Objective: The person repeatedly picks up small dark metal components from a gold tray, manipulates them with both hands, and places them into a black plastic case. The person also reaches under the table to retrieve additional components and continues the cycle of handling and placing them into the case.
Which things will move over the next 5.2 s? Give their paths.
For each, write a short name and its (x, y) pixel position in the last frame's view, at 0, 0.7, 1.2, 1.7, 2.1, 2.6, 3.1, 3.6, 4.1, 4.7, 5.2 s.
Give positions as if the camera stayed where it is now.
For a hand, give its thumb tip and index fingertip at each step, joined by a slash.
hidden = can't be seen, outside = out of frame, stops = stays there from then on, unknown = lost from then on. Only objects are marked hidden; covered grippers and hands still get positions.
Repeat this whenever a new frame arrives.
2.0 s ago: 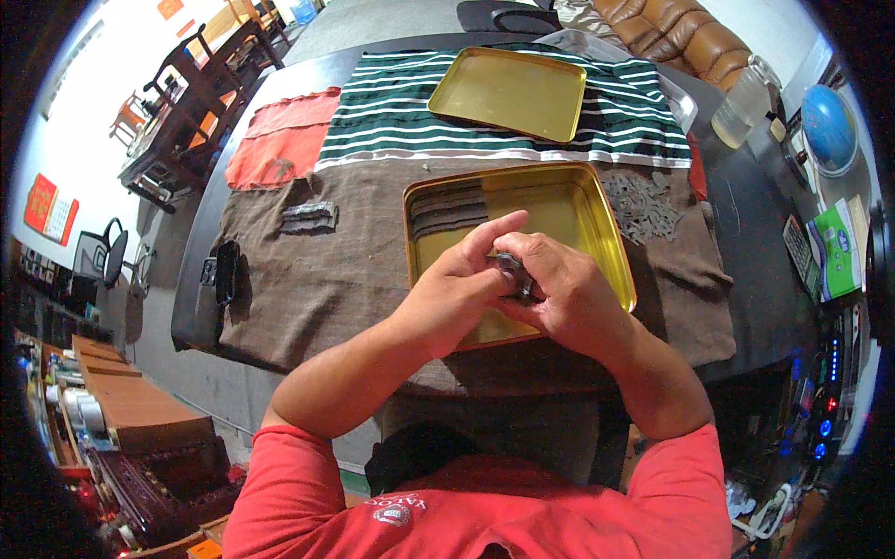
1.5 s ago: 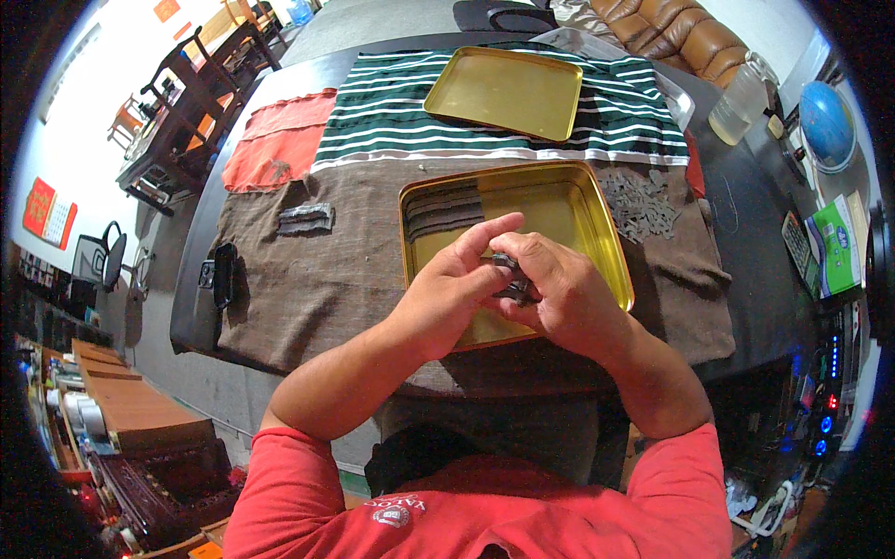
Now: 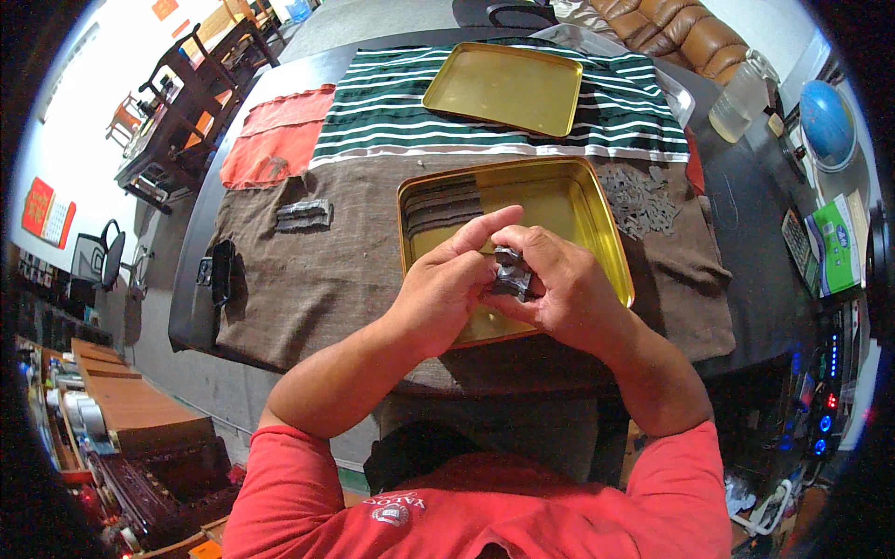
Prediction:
stack of small dark metal plates: (510, 274) (519, 261) (524, 254) (525, 269) (529, 261) (534, 211) (523, 196) (516, 196) (520, 195) (517, 194) (528, 191)
left hand: (490, 270)/(510, 216) (517, 269)/(541, 273) (518, 269)/(528, 266) (505, 290)/(518, 261) (527, 296)/(527, 246) (424, 172)/(409, 141) (448, 183)/(434, 159) (457, 184)/(438, 164) stops
right hand: (489, 300)/(498, 239) (492, 300)/(498, 226) (512, 273)/(509, 231) (511, 284)/(506, 258) (521, 270)/(521, 249) (520, 212)/(523, 199) (513, 195)/(513, 181) (513, 192)/(511, 174) (516, 214)/(524, 184) (517, 214)/(521, 188) (532, 188)/(534, 177)

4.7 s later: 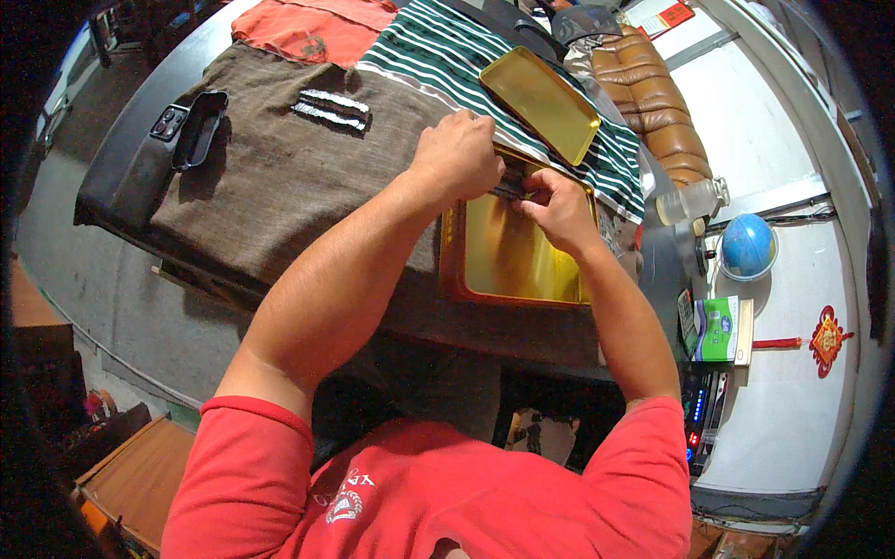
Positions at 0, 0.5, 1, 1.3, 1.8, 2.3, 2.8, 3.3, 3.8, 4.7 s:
stack of small dark metal plates: (515, 189) (520, 190) (516, 188) (514, 187) (512, 187) (511, 186) (494, 173) hidden hidden hidden
left hand: (493, 159)/(480, 136) (494, 160)/(479, 137) (494, 159)/(478, 137) (494, 159)/(478, 136) (495, 158)/(479, 137) (494, 158)/(478, 136) (475, 138)/(466, 130) (411, 81)/(409, 69) (385, 64)/(383, 52) (411, 93)/(410, 90)
right hand: (518, 206)/(527, 187) (533, 190)/(537, 183) (529, 204)/(531, 195) (529, 207)/(531, 192) (525, 207)/(526, 190) (524, 209)/(522, 187) (664, 352)/(666, 346) (515, 459)/(510, 459) (512, 425)/(523, 432) (498, 426)/(521, 428)

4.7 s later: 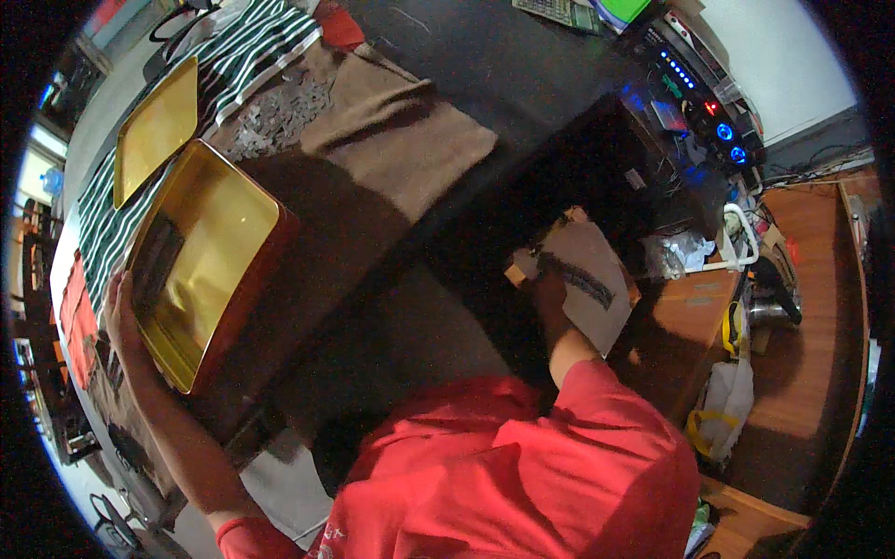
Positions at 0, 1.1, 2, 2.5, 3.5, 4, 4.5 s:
stack of small dark metal plates: hidden hidden (302, 140) (156, 265) (170, 279) (154, 282) (152, 283)
left hand: (123, 275)/(127, 265) (143, 280)/(147, 266) (126, 264)/(149, 225) (137, 269)/(151, 231) (158, 280)/(169, 250) (155, 286)/(157, 251) (147, 285)/(160, 248)
right hand: (522, 284)/(544, 262) (532, 278)/(544, 262) (296, 119)/(291, 95) (148, 262)/(143, 241) (189, 307)/(149, 264) (171, 304)/(137, 247) (173, 293)/(141, 245)

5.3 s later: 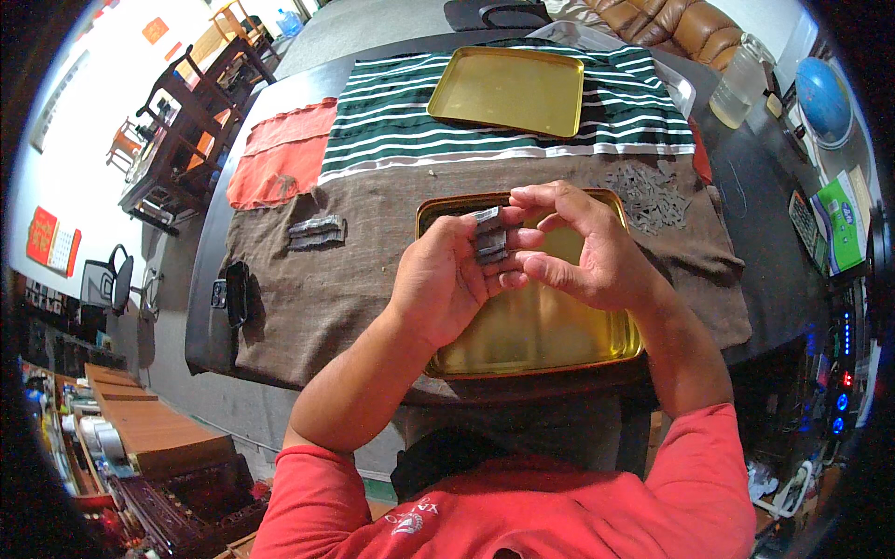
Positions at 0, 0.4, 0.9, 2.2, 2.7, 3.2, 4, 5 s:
stack of small dark metal plates: (489, 235) (490, 240) (493, 242) (504, 245) (512, 263) (516, 262) (509, 262) (534, 245)
left hand: (471, 219)/(520, 210) (472, 225)/(521, 205) (475, 241)/(522, 203) (509, 276)/(503, 188) (517, 295)/(510, 188) (520, 279)/(510, 182) (524, 266)/(534, 260) (522, 256)/(517, 211)
right hand: (526, 264)/(519, 193) (527, 266)/(520, 192) (526, 273)/(517, 194) (518, 260)/(519, 211) (520, 274)/(515, 247) (519, 278)/(517, 250) (520, 266)/(513, 249) (540, 249)/(543, 237)

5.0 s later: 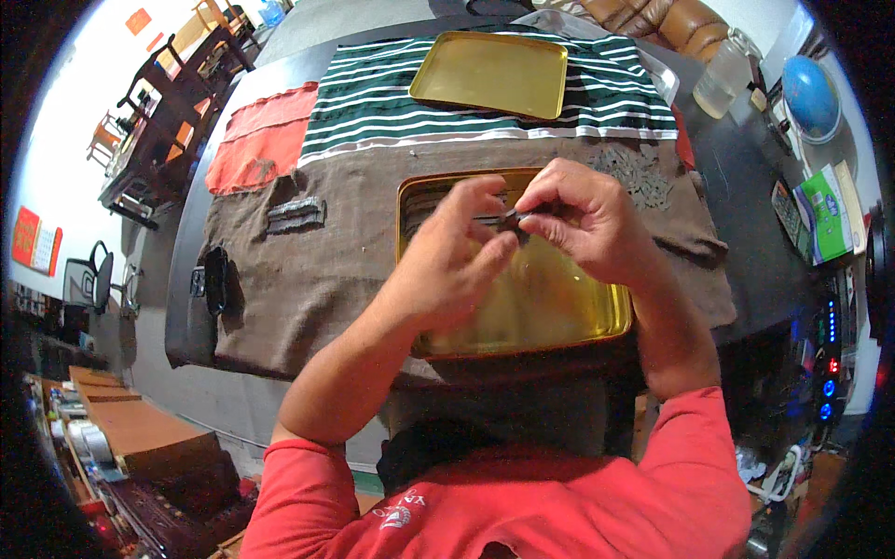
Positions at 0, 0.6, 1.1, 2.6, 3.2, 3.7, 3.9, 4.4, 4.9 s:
stack of small dark metal plates: (519, 221) (524, 230) (524, 226) (509, 212) (518, 205) (516, 209) (515, 207) (509, 207) (506, 208)
left hand: (507, 233)/(501, 188) (456, 164)/(436, 131) (448, 151)/(429, 126) (448, 141)/(432, 125) stops
right hand: (525, 226)/(528, 214) (538, 210)/(535, 204) (549, 211)/(548, 189) (535, 222)/(555, 206) (545, 206)/(556, 195) (547, 211)/(553, 189) stops

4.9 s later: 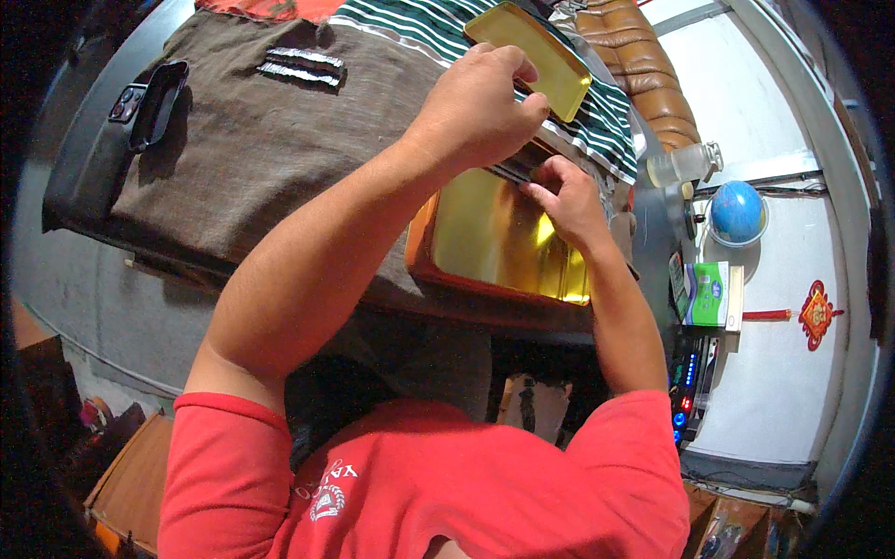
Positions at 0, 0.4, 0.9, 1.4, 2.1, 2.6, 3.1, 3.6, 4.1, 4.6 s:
left hand: (535, 95)/(519, 72) (531, 112)/(520, 97) (476, 109)/(476, 95) (448, 61)/(452, 62) (418, 56)/(429, 43) (384, 18)/(392, 6) (376, 7)/outside (387, 7)/outside (355, 12)/outside (321, 18)/(348, 3)
right hand: (527, 189)/(540, 175) (663, 291)/(660, 291) (515, 432)/(511, 434) (515, 384)/(520, 387) (509, 454)/(515, 458) (514, 451)/(522, 447) (516, 448)/(520, 447) stops

